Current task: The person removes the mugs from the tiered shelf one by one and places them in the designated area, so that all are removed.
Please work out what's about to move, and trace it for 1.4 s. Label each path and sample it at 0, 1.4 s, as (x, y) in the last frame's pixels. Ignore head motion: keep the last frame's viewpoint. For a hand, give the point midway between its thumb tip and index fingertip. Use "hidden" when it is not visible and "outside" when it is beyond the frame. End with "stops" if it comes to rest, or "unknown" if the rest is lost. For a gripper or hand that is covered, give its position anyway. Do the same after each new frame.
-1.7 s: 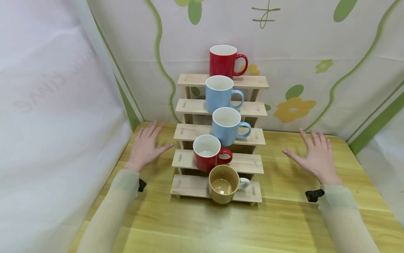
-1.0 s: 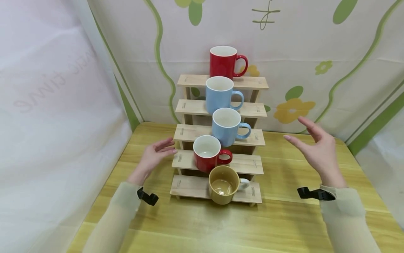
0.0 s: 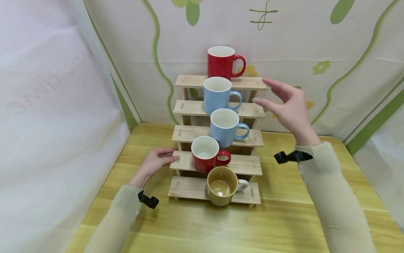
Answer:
right hand: (260, 89) (238, 57)

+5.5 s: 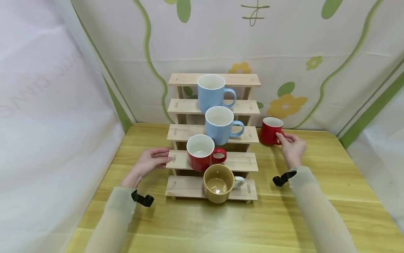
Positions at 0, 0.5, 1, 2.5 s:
right hand: (281, 135) (273, 141) (287, 113) (227, 90)

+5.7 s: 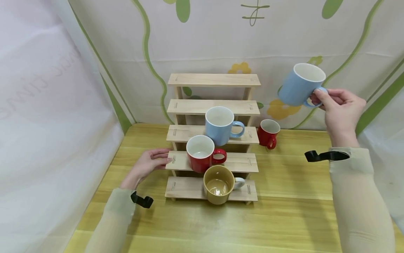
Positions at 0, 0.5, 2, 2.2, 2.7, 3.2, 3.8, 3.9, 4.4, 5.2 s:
light blue mug: (302, 84) (311, 102) (289, 133) (289, 133) (290, 134) (284, 135) stops
right hand: (322, 90) (328, 108) (296, 138) (294, 140) (292, 142) (301, 129) (289, 120) (286, 120) (268, 120) (238, 125)

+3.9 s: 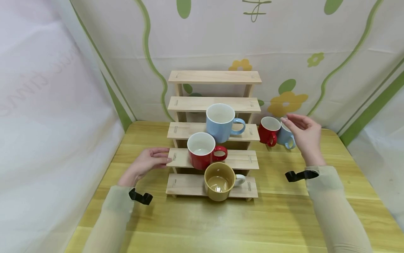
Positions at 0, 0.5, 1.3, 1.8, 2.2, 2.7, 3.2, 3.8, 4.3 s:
light blue mug: (220, 122) (220, 122) (221, 122) (220, 122) (221, 122) (220, 122) (220, 122) (220, 122) (233, 115)
right hand: (287, 118) (269, 117) (239, 123) (237, 121) (237, 122) (238, 122) (238, 123) (236, 125) (250, 121)

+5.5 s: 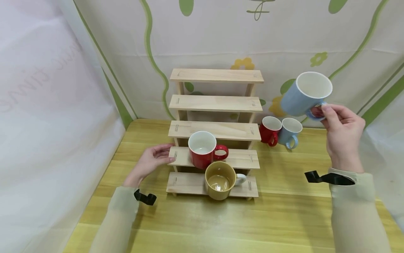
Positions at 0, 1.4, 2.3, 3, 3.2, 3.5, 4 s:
light blue mug: (306, 94) (322, 124) (312, 132) stops
right hand: (325, 106) (330, 130) (316, 137) (316, 140) (313, 141) stops

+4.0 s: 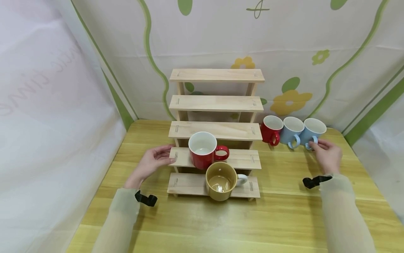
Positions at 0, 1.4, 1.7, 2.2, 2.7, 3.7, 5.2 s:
right hand: (314, 142) (325, 118) (298, 115) (249, 135) (224, 151) (221, 155) (225, 150)

